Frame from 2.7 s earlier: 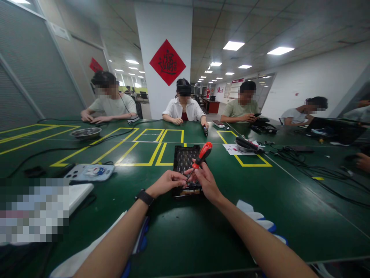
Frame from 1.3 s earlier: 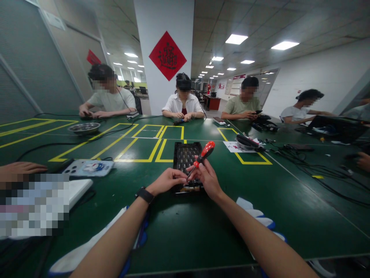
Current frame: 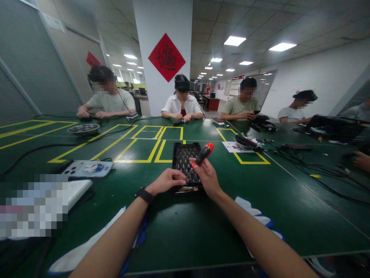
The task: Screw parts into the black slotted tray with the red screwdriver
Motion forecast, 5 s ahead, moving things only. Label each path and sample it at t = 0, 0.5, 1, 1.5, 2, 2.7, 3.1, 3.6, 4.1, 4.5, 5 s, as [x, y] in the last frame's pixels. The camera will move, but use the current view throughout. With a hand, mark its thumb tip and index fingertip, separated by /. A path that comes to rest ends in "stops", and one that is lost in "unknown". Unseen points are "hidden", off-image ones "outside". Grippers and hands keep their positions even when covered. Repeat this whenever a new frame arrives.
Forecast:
red and black screwdriver: [198, 161] [199, 160] [194, 152] [198, 151] [193, 153] [190, 154] [190, 157] [187, 155] [184, 157] stops
left hand: [187, 183]/[187, 181] [186, 180]/[189, 181] [187, 176]/[186, 175] [169, 168]/[172, 166] [187, 181]/[184, 182] [185, 181]/[184, 178] [183, 180]/[184, 180] [184, 181]/[184, 179] [183, 181]/[184, 181] [182, 181]/[183, 181] [184, 183]/[179, 183]
right hand: [196, 167]/[196, 159] [199, 166]/[197, 156] [194, 158]/[194, 153] [200, 151]/[197, 149] [190, 161]/[190, 153] [186, 168]/[183, 165] [186, 168]/[180, 165] [185, 170]/[183, 168] [185, 171]/[181, 168] [184, 173]/[181, 169] [184, 174]/[183, 170]

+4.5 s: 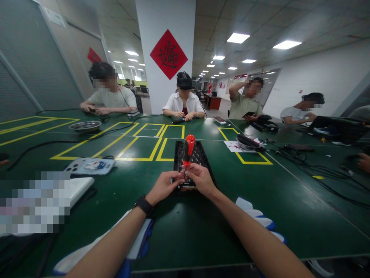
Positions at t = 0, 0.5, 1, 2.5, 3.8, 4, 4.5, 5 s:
red and black screwdriver: [187, 158] [191, 160] hidden [196, 165] [194, 167] [198, 168] [200, 164] [206, 165]

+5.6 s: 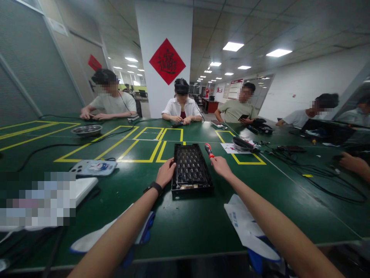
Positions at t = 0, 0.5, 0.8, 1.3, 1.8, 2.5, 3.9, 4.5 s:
right hand: [211, 158]/[211, 165] [206, 160]/[210, 163] [187, 166]/[191, 166] [188, 171]/[189, 169] [180, 165]/[181, 163] [194, 169]/[192, 170] [194, 178]/[193, 177] [196, 178]/[193, 179]

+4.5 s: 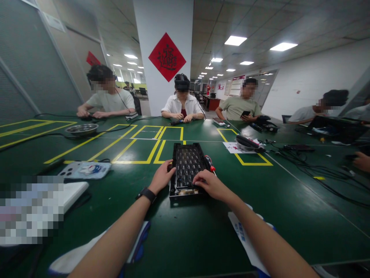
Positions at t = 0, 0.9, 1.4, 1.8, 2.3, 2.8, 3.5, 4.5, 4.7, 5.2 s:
red and black screwdriver: [211, 166] [211, 166] [211, 166] [211, 166] [211, 166] [211, 166] [211, 166] [218, 159] [226, 160] [218, 147]
left hand: [175, 168]/[174, 160] [175, 168]/[175, 160] [175, 168]/[175, 161] [175, 167]/[175, 161] [176, 167]/[175, 160] [176, 167]/[174, 160] [175, 167]/[175, 160] [175, 167]/[174, 160] [174, 167]/[174, 160] [183, 164]/[184, 160]
right hand: [197, 183]/[194, 184] [194, 184]/[193, 186] [197, 182]/[193, 183] [196, 187]/[192, 186] [196, 186]/[192, 185] [196, 187]/[193, 185] [196, 187]/[193, 185] [214, 157]/[216, 164] [226, 153]/[223, 162] [220, 144]/[214, 148]

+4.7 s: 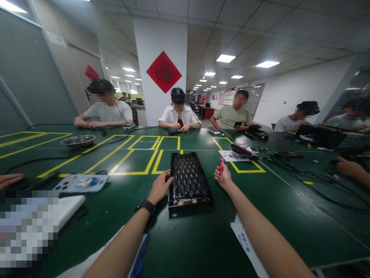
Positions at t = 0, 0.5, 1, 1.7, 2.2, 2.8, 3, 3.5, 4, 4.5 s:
red and black screwdriver: [221, 168] [212, 158] [204, 162] [203, 164] [201, 166] [203, 166] [202, 166] [201, 163] [201, 165] [197, 166]
left hand: [172, 177]/[172, 170] [181, 174]/[181, 169] [195, 183]/[196, 186] [196, 188]/[195, 187] [197, 189]/[196, 188] [196, 187]/[195, 187] [197, 189]/[194, 186] [195, 188]/[199, 188] [197, 190]/[196, 189] [194, 186]/[197, 187]
right hand: [221, 162]/[219, 170] [216, 154]/[210, 157] [204, 169]/[199, 163] [204, 172]/[199, 165] [200, 175]/[196, 174] [198, 178]/[196, 174] [197, 179]/[197, 174] [199, 176]/[193, 171] [197, 180]/[197, 176] [198, 179]/[193, 175]

